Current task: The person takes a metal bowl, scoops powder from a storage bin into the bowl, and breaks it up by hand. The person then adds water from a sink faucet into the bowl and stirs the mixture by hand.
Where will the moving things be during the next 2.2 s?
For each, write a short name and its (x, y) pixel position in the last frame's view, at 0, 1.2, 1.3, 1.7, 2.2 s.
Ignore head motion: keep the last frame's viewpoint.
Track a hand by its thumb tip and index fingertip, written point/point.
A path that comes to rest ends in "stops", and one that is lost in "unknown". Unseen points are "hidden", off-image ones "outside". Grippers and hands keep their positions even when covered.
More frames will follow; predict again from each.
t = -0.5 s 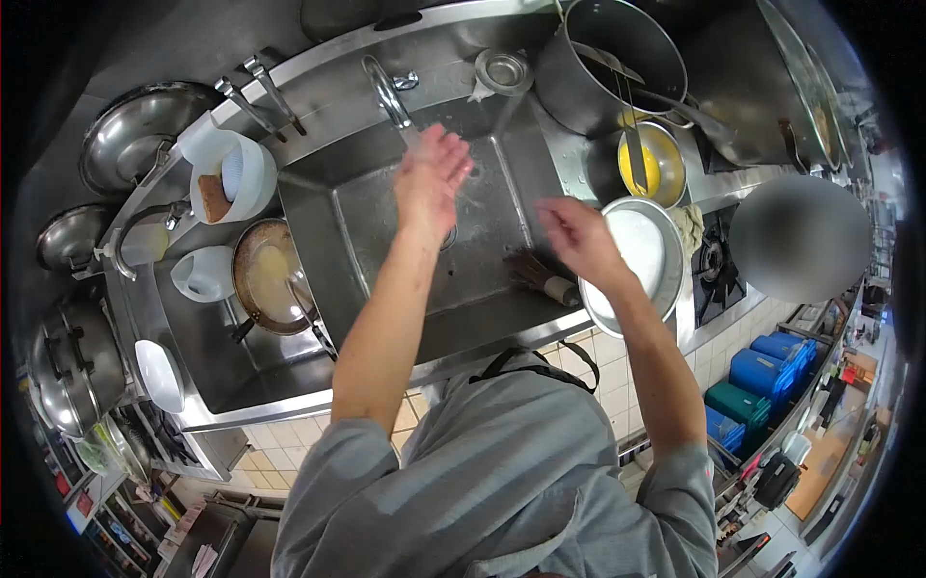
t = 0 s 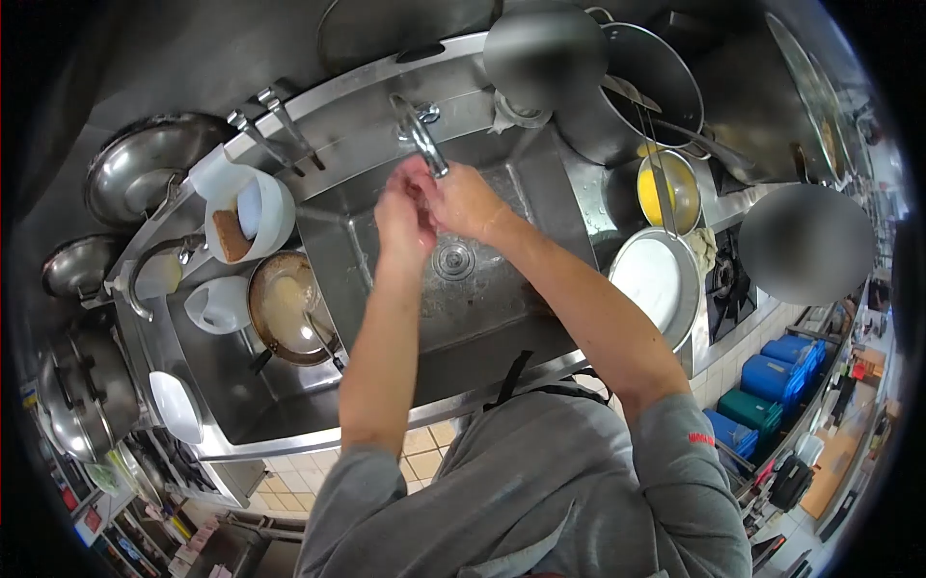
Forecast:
left hand: (401, 173)/(413, 165) (422, 153)/(411, 156) (422, 168)/(409, 165) (768, 471)/(796, 435) unknown
right hand: (415, 182)/(414, 178) (659, 491)/(658, 489) (654, 493)/(654, 490) (658, 469)/(659, 463) (659, 488)/(656, 485)

